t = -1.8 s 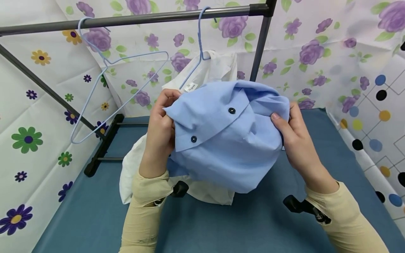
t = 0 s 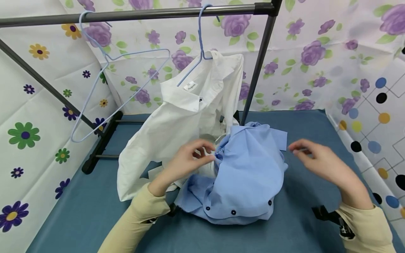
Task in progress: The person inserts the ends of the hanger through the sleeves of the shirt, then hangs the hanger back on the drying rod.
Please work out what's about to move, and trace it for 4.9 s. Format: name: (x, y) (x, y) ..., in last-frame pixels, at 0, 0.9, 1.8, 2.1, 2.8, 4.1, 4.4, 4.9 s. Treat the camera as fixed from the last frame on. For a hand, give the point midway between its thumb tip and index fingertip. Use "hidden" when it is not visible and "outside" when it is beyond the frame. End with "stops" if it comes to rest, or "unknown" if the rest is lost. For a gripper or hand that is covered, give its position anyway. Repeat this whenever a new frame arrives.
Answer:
light blue button-up shirt: (244, 174) (243, 175) (237, 178) (232, 174) (243, 168) (248, 180) stops
left hand: (213, 154) (204, 179) (198, 163) (185, 132) (202, 122) (222, 136) (224, 144) (218, 149)
right hand: (283, 150) (225, 182) (239, 178) (250, 161) (273, 149) (255, 137) (249, 148) (257, 144)

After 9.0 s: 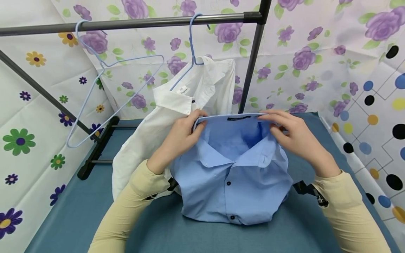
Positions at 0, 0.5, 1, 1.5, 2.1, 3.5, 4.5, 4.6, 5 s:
light blue wire hanger: (109, 89) (109, 89) (109, 89) (109, 89) (109, 89) (109, 89) (115, 85) stops
left hand: (204, 120) (206, 136) (204, 130) (212, 132) (210, 119) (91, 66) (111, 98) stops

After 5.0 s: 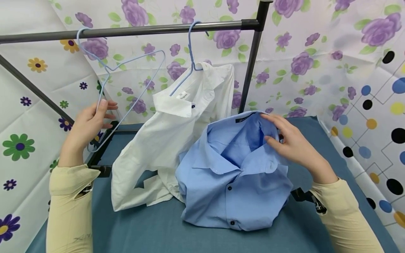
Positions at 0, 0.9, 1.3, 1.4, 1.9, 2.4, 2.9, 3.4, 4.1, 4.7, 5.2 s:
light blue wire hanger: (117, 89) (116, 88) (104, 85) (105, 87) (87, 95) (105, 99) (146, 121) (176, 140) (193, 140) (211, 140) (227, 142)
left hand: (113, 105) (109, 108) (98, 109) (97, 111) (79, 123) (91, 126) (119, 139) (138, 151) (155, 152) (172, 150) (187, 153)

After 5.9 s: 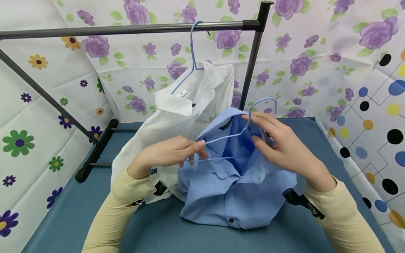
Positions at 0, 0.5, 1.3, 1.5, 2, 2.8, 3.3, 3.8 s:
light blue button-up shirt: (236, 177) (236, 177) (241, 176) (240, 177) (242, 177) (247, 175) stops
left hand: (204, 151) (204, 153) (203, 151) (203, 152) (209, 154) stops
right hand: (246, 129) (250, 124) (277, 124) (275, 137) (272, 139) (265, 132) (300, 112) (285, 135)

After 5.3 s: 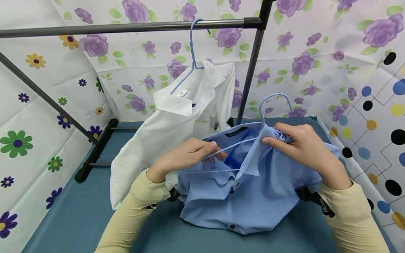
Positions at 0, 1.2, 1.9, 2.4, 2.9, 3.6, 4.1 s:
light blue wire hanger: (261, 149) (268, 149) (267, 151) (269, 149) (276, 148) (276, 149) (273, 147)
left hand: (218, 151) (207, 138) (227, 162) (223, 167) (207, 162) (189, 153) (182, 145)
right hand: (267, 142) (274, 139) (274, 139) (277, 137) (284, 135) (287, 139) (285, 138)

